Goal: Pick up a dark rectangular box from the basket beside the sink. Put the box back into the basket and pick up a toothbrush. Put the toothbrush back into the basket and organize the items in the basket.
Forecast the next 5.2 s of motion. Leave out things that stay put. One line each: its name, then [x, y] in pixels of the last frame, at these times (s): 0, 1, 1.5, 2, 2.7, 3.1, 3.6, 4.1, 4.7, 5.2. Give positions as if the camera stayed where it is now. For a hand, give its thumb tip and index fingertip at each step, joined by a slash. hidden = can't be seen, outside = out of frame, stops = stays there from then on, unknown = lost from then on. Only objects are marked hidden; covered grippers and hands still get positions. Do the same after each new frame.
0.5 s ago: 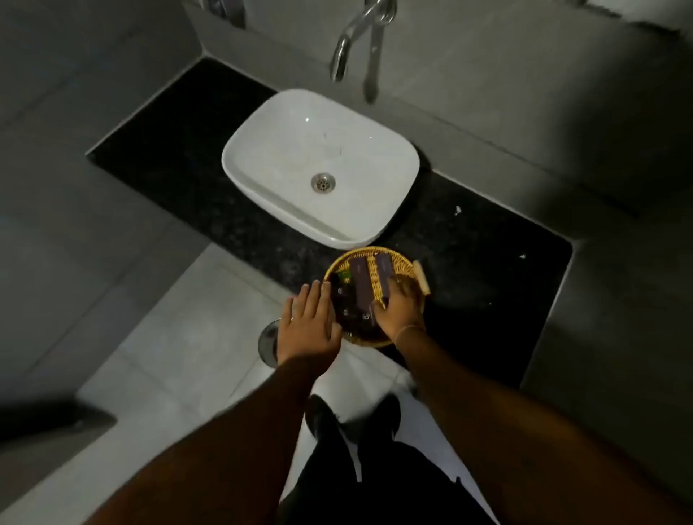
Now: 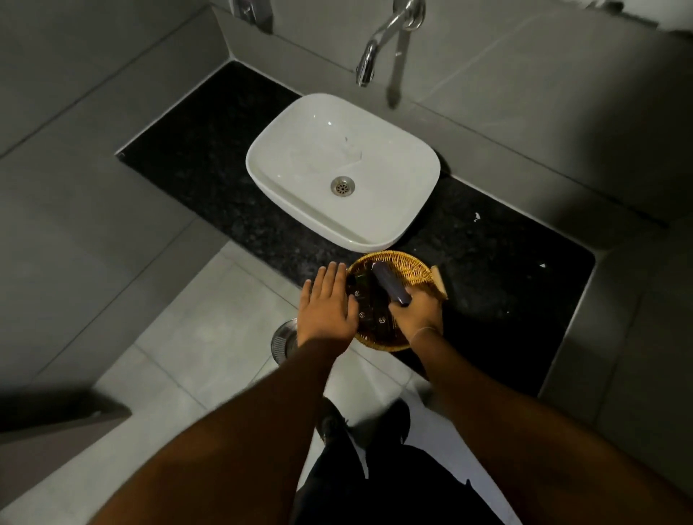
dark rectangular box: [392, 285] [400, 296] [398, 297] [387, 289] [411, 267] [407, 287] [287, 289] [262, 342] hidden hidden
white toothbrush: hidden hidden hidden hidden hidden hidden [383, 285] [389, 322] [381, 340] [373, 358]
small red and blue toothpaste tube: hidden hidden hidden hidden hidden hidden [407, 293] [409, 315] [416, 392] [390, 334]
left hand: [353, 293]/[341, 262] [371, 262]/[376, 291] [368, 261]/[372, 289] [343, 249]/[364, 271] [413, 275]/[418, 262] [403, 289]/[386, 267] [370, 297]/[350, 288] [269, 353]/[260, 346] [261, 345]/[252, 341] [301, 291]/[309, 295]
right hand: [392, 303]/[401, 294] [405, 323]/[407, 296] [401, 320]/[404, 291] [396, 319]/[393, 289] [425, 244]/[409, 259] [406, 274]/[402, 283] [411, 283]/[430, 274] [418, 305]/[417, 312] [422, 374]/[420, 387] [398, 314]/[405, 338]

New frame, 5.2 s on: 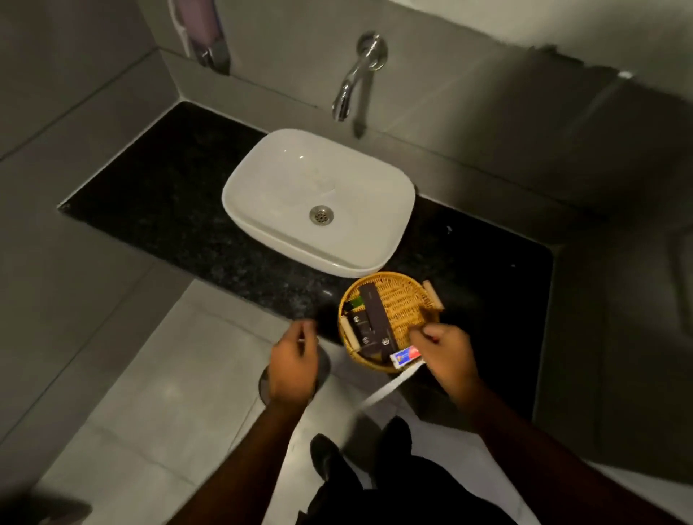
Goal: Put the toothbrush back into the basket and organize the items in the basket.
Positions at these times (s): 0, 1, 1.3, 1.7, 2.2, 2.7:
white toothbrush: [395, 382] [400, 311] [396, 318] [404, 319] [402, 314] [402, 314]
small red and blue toothpaste tube: [407, 355] [447, 313] [428, 330] [420, 320] [413, 311] [409, 306]
left hand: [310, 328]/[318, 330] [397, 326]/[405, 330] [399, 309]/[394, 312] [399, 321]/[404, 323] [405, 311]/[398, 321] [400, 308]/[398, 317]
right hand: [410, 333]/[423, 356] [433, 287]/[434, 295] [420, 325]/[411, 318] [416, 322]/[415, 330] [418, 321]/[415, 326] [415, 315]/[430, 324]

